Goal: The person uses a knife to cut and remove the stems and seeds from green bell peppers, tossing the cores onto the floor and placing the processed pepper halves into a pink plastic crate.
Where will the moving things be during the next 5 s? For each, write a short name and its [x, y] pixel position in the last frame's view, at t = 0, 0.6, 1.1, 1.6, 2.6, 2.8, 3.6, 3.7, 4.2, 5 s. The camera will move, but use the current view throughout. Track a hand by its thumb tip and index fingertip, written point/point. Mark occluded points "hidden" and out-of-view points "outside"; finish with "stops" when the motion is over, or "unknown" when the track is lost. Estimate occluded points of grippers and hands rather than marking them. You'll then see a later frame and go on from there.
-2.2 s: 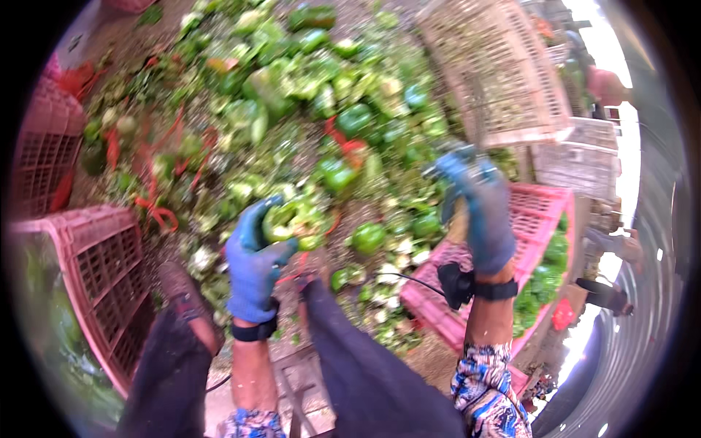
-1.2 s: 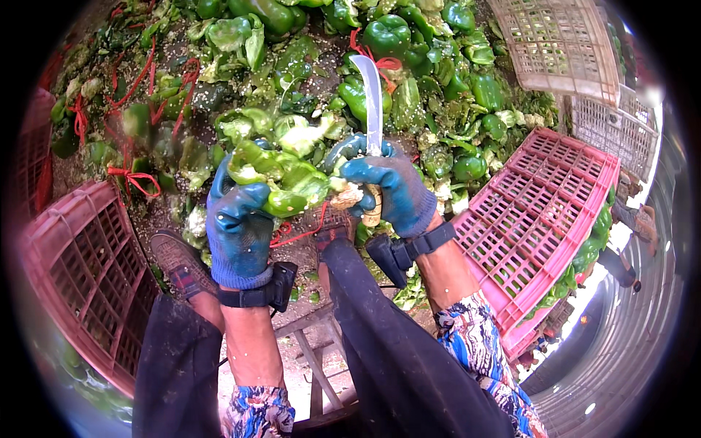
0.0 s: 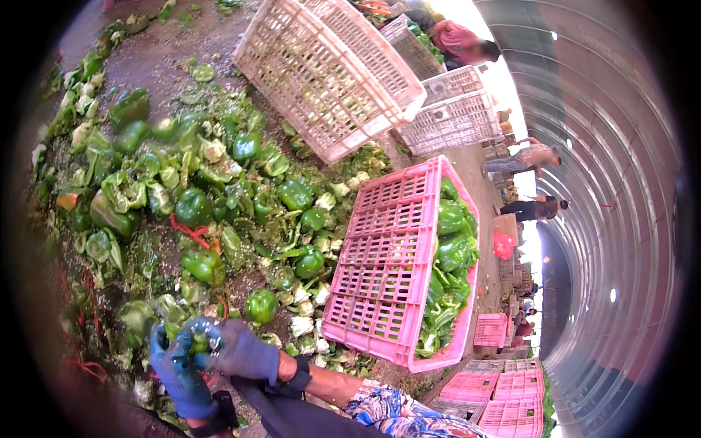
curved knife with wooden handle: [222, 312] [227, 295] [204, 296] [132, 286] [208, 304] [222, 304] [247, 296] [236, 302] [248, 296] [223, 284]
split green bell pepper: [197, 342] [192, 323] [161, 344] [111, 369] hidden hidden hidden hidden hidden hidden
dark green bell pepper: [193, 206] [193, 206] [193, 206] [193, 206] [193, 206] [193, 206] [193, 206] [193, 206] [183, 236] [190, 312]
left hand: [173, 341]/[168, 329] [186, 346]/[173, 320] [143, 347]/[130, 303] [94, 399]/[70, 372] unknown
right hand: [191, 355]/[185, 321] [218, 316]/[211, 312] [179, 318]/[161, 300] [100, 332]/[99, 315] [201, 331]/[194, 320] [210, 327]/[202, 318] [226, 314]/[221, 306] [224, 317]/[220, 308] [229, 316]/[225, 305] [218, 329]/[195, 292]

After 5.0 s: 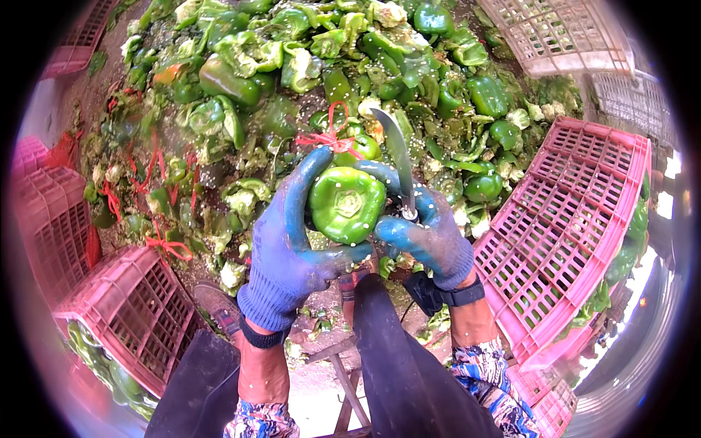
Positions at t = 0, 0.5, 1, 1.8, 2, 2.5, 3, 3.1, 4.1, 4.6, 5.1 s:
curved knife with wooden handle: [403, 175] [383, 288] outside [100, 384] [111, 363] [95, 427] [110, 396] [100, 393] [104, 379] [85, 334] [78, 316]
dark green bell pepper: [346, 204] [286, 293] hidden [95, 417] [112, 421] [128, 436] [128, 414] [123, 412] [122, 397] [123, 371] [73, 368]
left hand: [359, 242]/[313, 153] [323, 304]/[221, 239] unknown
right hand: [374, 233]/[358, 173] [342, 311]/[349, 230] outside [116, 398]/[99, 380] [124, 376]/[109, 357] outside/[116, 430] [134, 417]/[134, 402] [131, 416]/[129, 402] [141, 404]/[129, 386] [127, 362]/[117, 346] [119, 341]/[109, 317]

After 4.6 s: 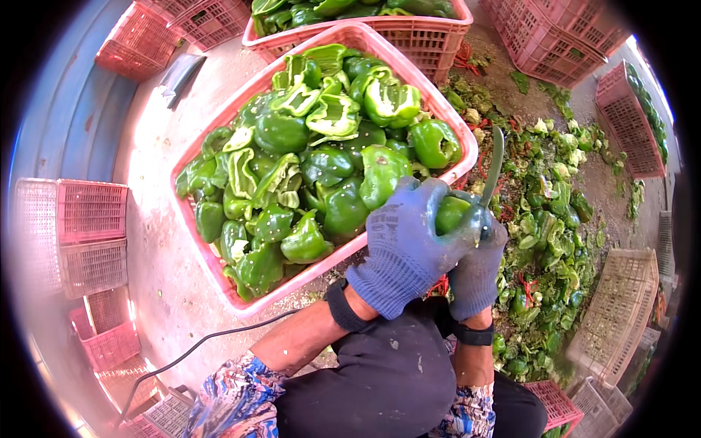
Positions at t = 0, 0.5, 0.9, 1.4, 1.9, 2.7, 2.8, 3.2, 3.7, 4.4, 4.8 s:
curved knife with wooden handle: [491, 186] [528, 211] [527, 219] [571, 348] [533, 305] [494, 328] [492, 327] [491, 325] [503, 307] [510, 300] [527, 292]
dark green bell pepper: [451, 215] [348, 68] hidden hidden hidden hidden hidden hidden hidden hidden hidden
green pepper piece: hidden hidden hidden [466, 273] [466, 273] [466, 273] [466, 273] [474, 277] [485, 283] [477, 300] [502, 286]
left hand: [460, 223]/[437, 198] [372, 64]/[333, 56] [338, 55]/[341, 40] [442, 39]/[436, 0] [492, 210]/[490, 196] [465, 279]/[477, 270] [463, 279]/[480, 272] [476, 266]/[487, 264] [493, 278]/[505, 272] [477, 314]/[489, 279] [498, 278]/[501, 271]
right hand: [446, 214]/[447, 198] [469, 212]/[480, 202] [486, 223]/[496, 215] [593, 327]/[586, 321] [527, 303]/[521, 298] [480, 321]/[481, 315] [475, 323]/[477, 316] [478, 320]/[479, 313] [499, 306]/[487, 296] [488, 297]/[487, 290] [506, 289]/[504, 276]

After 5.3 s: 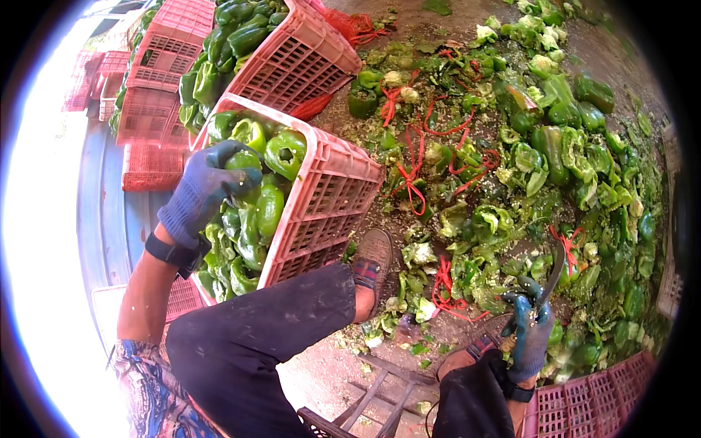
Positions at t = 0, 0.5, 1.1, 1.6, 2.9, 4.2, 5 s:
curved knife with wooden handle: [548, 290] [540, 285] [530, 289] [491, 268] [551, 255] [598, 302] [539, 279]
light green bell pepper: [567, 274] [567, 274] [567, 274] [567, 274] [536, 246] [520, 278] [511, 278]
knotted red string: [566, 244] [566, 244] [566, 244] [566, 244] [547, 220] [556, 266] [552, 268]
left hand: [245, 165]/[248, 154] [277, 179]/[266, 123] [289, 180]/[272, 135] [184, 168]/[191, 139] [513, 258]/[516, 230] [472, 274]/[489, 250] [492, 294]/[500, 257]
right hand: [516, 289]/[517, 275] [509, 289]/[512, 280] [499, 296]/[504, 283] [471, 300]/[485, 278] [527, 259]/[524, 250] [576, 292]/[575, 282] [505, 288]/[511, 279]

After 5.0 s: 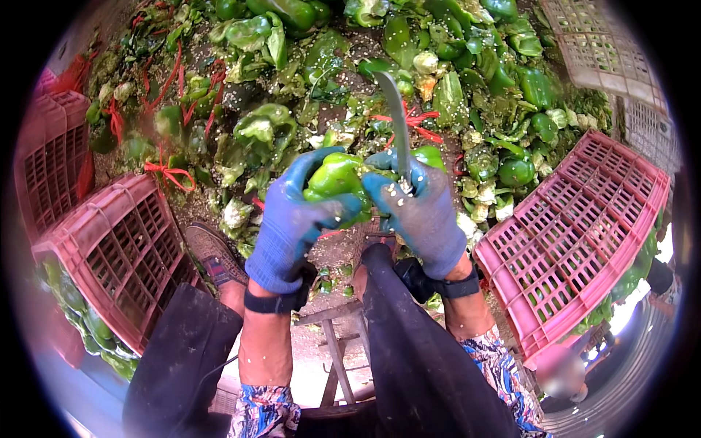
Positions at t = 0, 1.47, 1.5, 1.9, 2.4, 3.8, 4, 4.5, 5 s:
curved knife with wooden handle: [401, 148] [133, 422] outside hidden hidden hidden [146, 80] [153, 139] [149, 174]
light green bell pepper: [340, 186] hidden hidden hidden [103, 431] [122, 260] [118, 257] [146, 238] [125, 272]
right hand: [360, 186]/[365, 168] outside/[156, 386] outside/[156, 399] outside/[147, 407] [125, 425]/[105, 377] [209, 20]/outside [151, 149]/[174, 128] [170, 215]/[168, 190] [153, 242]/[147, 211]

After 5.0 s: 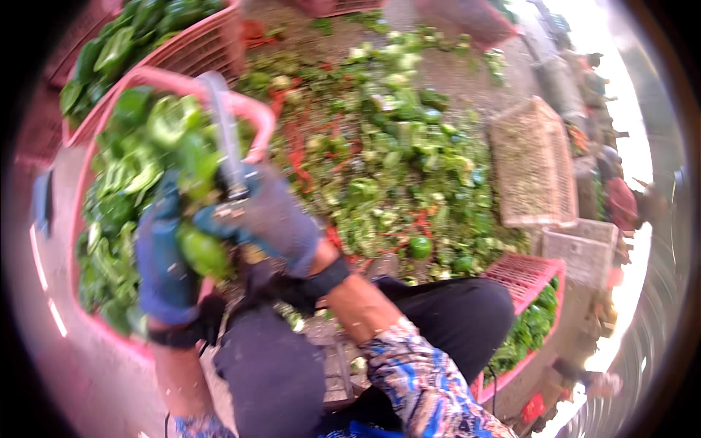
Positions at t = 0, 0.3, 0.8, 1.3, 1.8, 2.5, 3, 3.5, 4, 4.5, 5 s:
curved knife with wooden handle: [232, 164] [268, 159] [334, 161] [328, 172] [322, 150] [544, 227] [336, 143] [318, 145] [285, 110] [395, 127] [458, 181]
light green bell pepper: [200, 208] [212, 212] [243, 228] [284, 225] [311, 218] [293, 195] [230, 191] [241, 152] [240, 109] stops
left hand: [177, 182]/[212, 162] [182, 178]/[206, 156] [240, 163]/[248, 147] [289, 206]/[293, 199] [302, 158]/[300, 149] [254, 155]/[261, 132] [190, 158]/[202, 136] [175, 136]/[217, 120] [215, 135]/[211, 102] [203, 134]/[218, 104] [189, 178]/[179, 161]
right hand: [190, 216]/[195, 189] [230, 192]/[222, 179] [310, 204]/[304, 201] [311, 206]/[296, 203] [314, 185]/[295, 176] [549, 194]/[532, 195] [310, 173]/[314, 171] [274, 178]/[272, 179] [256, 132]/[263, 146] [369, 140]/[371, 141] [441, 190]/[437, 191]

